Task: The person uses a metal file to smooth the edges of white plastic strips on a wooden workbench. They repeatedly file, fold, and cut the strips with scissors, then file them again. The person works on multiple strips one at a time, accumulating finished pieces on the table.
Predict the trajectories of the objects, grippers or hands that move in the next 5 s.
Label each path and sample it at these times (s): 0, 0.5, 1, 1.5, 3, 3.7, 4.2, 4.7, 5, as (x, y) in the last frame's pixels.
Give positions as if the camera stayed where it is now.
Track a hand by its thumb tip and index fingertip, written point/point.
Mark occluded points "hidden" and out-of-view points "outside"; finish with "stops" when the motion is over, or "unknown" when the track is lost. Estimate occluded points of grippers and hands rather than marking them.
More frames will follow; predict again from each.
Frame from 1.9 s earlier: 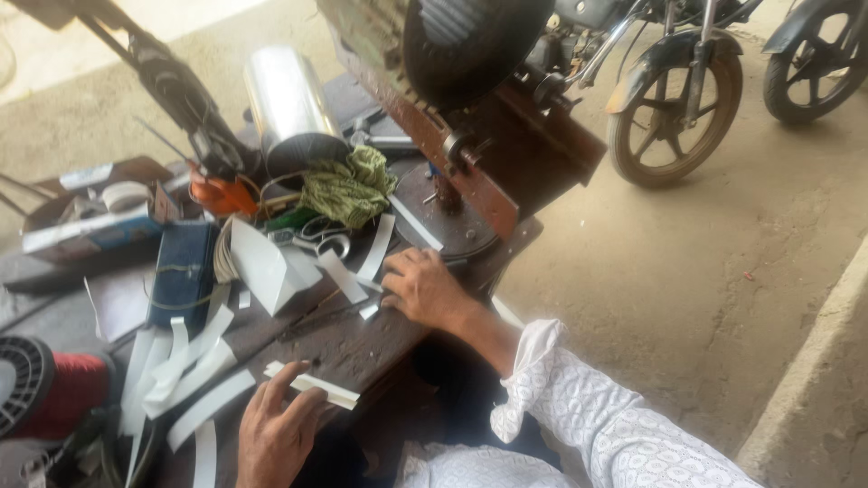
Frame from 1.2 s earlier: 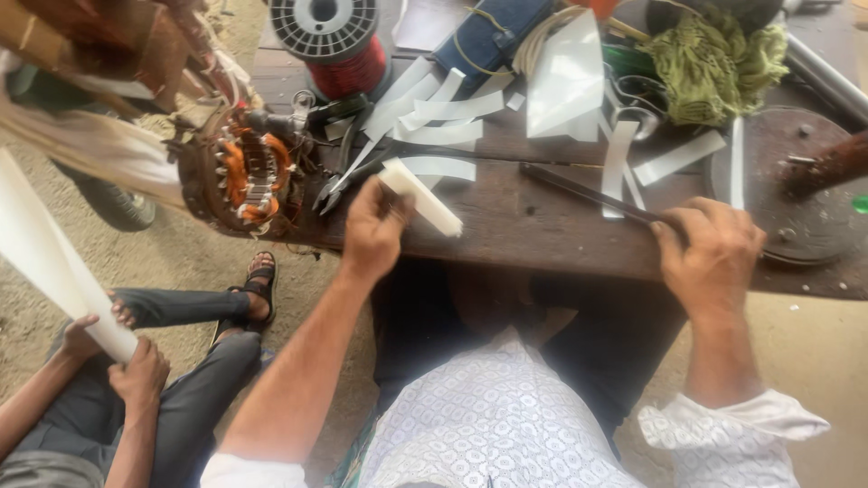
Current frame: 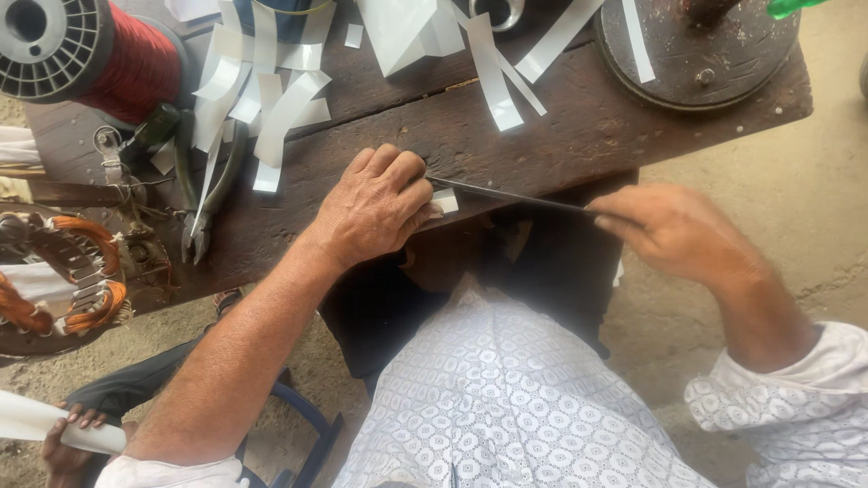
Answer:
metal blade file with taped handle: (549, 203) (582, 180) (581, 204) (580, 221) (530, 257) (572, 207) (585, 206) (585, 220) (530, 228)
folded white plastic strip: (439, 203) (450, 203) (451, 212) (454, 220) (388, 159) (415, 175) (464, 201) (466, 216) (468, 219)
left hand: (437, 207)/(422, 200) (446, 208)/(434, 203) (441, 218)/(469, 209) (446, 227)/(465, 207) (385, 185)/(392, 122) (422, 190)/(402, 175) (463, 208)/(457, 190) (460, 218)/(480, 203) (462, 222)/(475, 205)
right hand: (599, 223)/(592, 207) (626, 189)/(651, 200) (607, 201)/(640, 207) (602, 230)/(643, 234) (570, 274)/(579, 286) (611, 237)/(618, 245) (618, 216)/(653, 221) (601, 226)/(643, 230) (540, 235)/(581, 243)

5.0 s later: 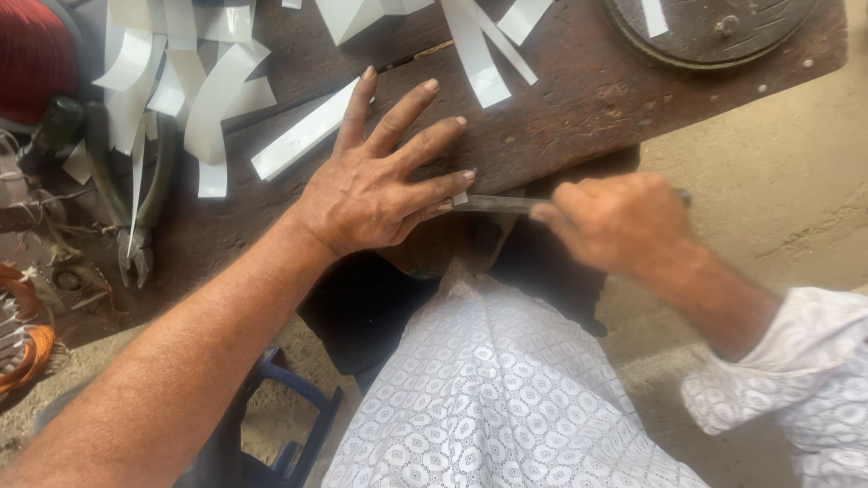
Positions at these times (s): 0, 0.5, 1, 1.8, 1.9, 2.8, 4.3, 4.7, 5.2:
metal blade file with taped handle: (526, 206) (377, 342) (469, 302) (563, 185) (570, 178) (558, 193) (531, 194) (575, 195) (536, 202)
folded white plastic strip: (454, 199) (439, 193) (376, 204) (237, 122) stops
folded white plastic strip: (309, 131) (309, 131) (309, 131) (333, 130) (343, 153) (418, 194) (438, 195) stops
left hand: (448, 206)/(463, 186) (448, 237)/(470, 180) (375, 223)/(383, 208) (386, 138)/(347, 59) (427, 175)/(376, 101) (421, 212)/(403, 196) (428, 213)/(452, 184) (427, 210)/(453, 182) (425, 203)/(450, 179)
right hand: (538, 214)/(584, 221) (402, 340)/(438, 318) (508, 301)/(522, 292) (604, 203)/(611, 200) (612, 198)/(620, 196) (597, 207)/(623, 213) (548, 200)/(594, 209) (603, 208)/(645, 213) (546, 212)/(597, 219)

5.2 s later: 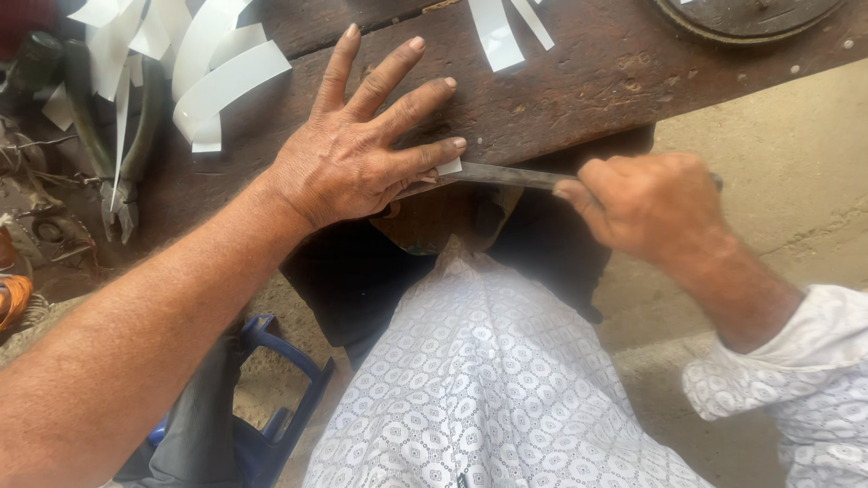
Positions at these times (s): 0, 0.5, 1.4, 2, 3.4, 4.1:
metal blade file with taped handle: (549, 180) (475, 187) (328, 370) (482, 281) outside outside
folded white plastic strip: (446, 167) (448, 165) (434, 160) (424, 148) (236, 111) (236, 111)
long white plastic strip: (495, 33) (495, 33) (495, 33) (495, 33) outside (60, 109)
left hand: (432, 175)/(461, 149) (431, 186)/(458, 153) (423, 184)/(454, 147) (437, 177)/(420, 123) outside (175, 113)/(36, 61)
right hand: (560, 191)/(613, 202) (479, 200)/(524, 203) (370, 354)/(391, 328) (535, 289)/(543, 281) outside outside

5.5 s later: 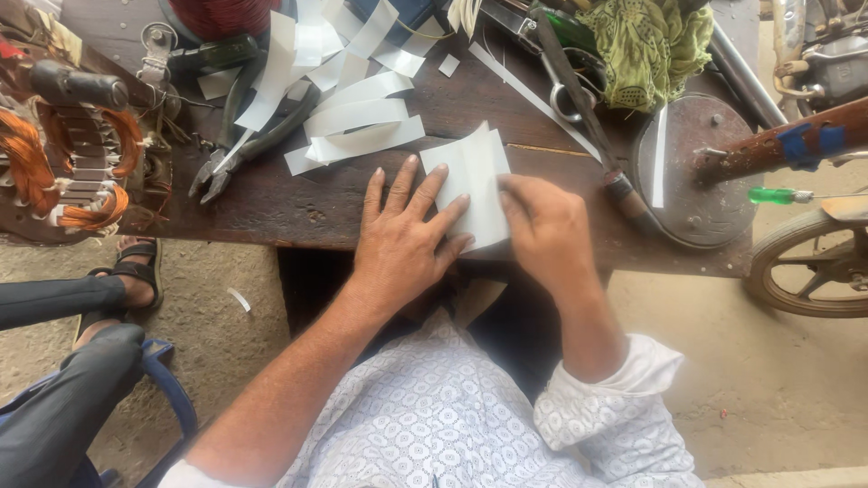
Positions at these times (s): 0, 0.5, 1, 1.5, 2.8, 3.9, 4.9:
metal blade file with taped handle: (591, 125) (591, 125) (591, 125) (591, 125) (591, 125) (591, 125) (531, 111)
left hand: (470, 240)/(463, 202) (445, 212)/(442, 176) (457, 226)/(439, 181) (459, 230)/(438, 182) (466, 233)/(440, 184) (463, 239)/(439, 191) (464, 227)/(459, 202)
right hand: (504, 196)/(501, 179) (462, 202)/(467, 176) (461, 171)/(452, 147) (460, 173)/(451, 149) (456, 172)/(449, 150) (492, 268)/(494, 255) (536, 116)/(519, 107)

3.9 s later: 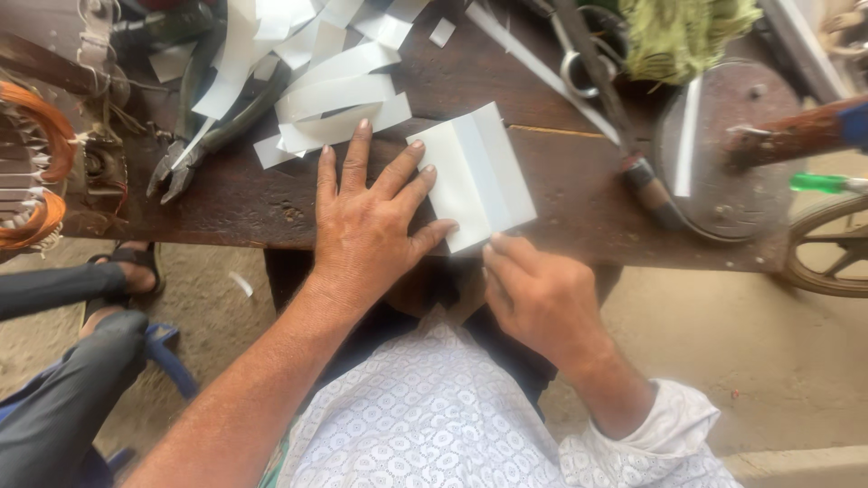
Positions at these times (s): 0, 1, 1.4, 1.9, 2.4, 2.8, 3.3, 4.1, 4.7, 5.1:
metal blade file with taped handle: (613, 111) (531, 88) (598, 174) (588, 132) (606, 95) (614, 154) (629, 189) (682, 98) (682, 98) (690, 99)
creased white plastic sheet: (473, 176) (470, 167) (463, 167) (458, 161) (468, 174) (468, 177) (466, 182) (456, 181) (432, 185) (441, 186)
left hand: (454, 231)/(427, 176) (455, 218)/(450, 189) (456, 219)/(450, 176) (457, 218)/(440, 182) (453, 223)/(442, 186) (459, 228)/(443, 189) (456, 232)/(450, 188) (440, 187)/(439, 129) (437, 222)/(439, 174) (451, 224)/(452, 175)
right hand: (485, 266)/(487, 252) (537, 92)/(518, 81) (480, 195)/(476, 180) (470, 163)/(470, 153) (472, 100)/(472, 90) (487, 182)/(476, 175) (518, 239)/(513, 244) (495, 182)/(489, 151) (445, 199)/(446, 168) (564, 125)/(560, 110)

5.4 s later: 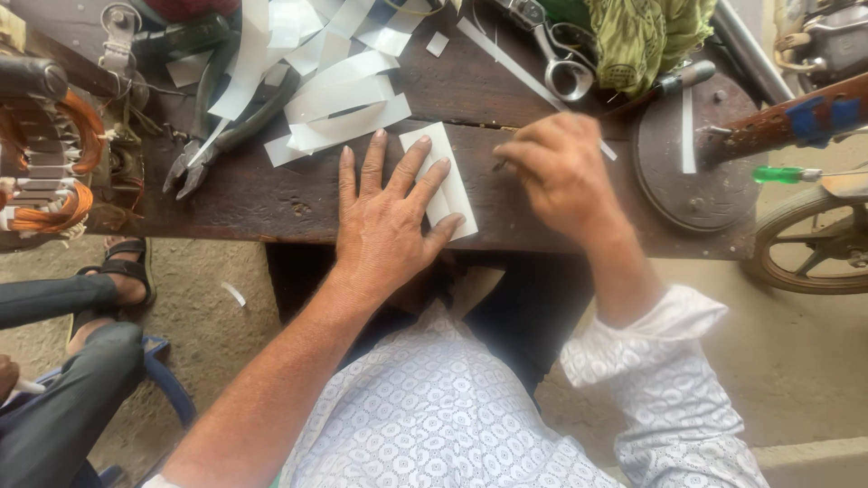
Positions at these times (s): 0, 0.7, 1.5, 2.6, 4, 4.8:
metal blade file with taped handle: (610, 114) (567, 131) (561, 124) (590, 158) (595, 119) (531, 257)
creased white plastic sheet: (439, 183) (437, 175) (447, 175) (439, 177) (493, 203) (501, 206)
left hand: (459, 222)/(442, 167) (457, 216)/(439, 168) (471, 216)/(444, 185) (442, 194)/(445, 164) (485, 217)/(480, 198) (495, 215)/(486, 204)
right hand: (509, 162)/(501, 154) (464, 151)/(466, 141) (462, 154)/(465, 148) (480, 205)/(464, 199) (634, 130)/(636, 117) (521, 258)/(533, 221)

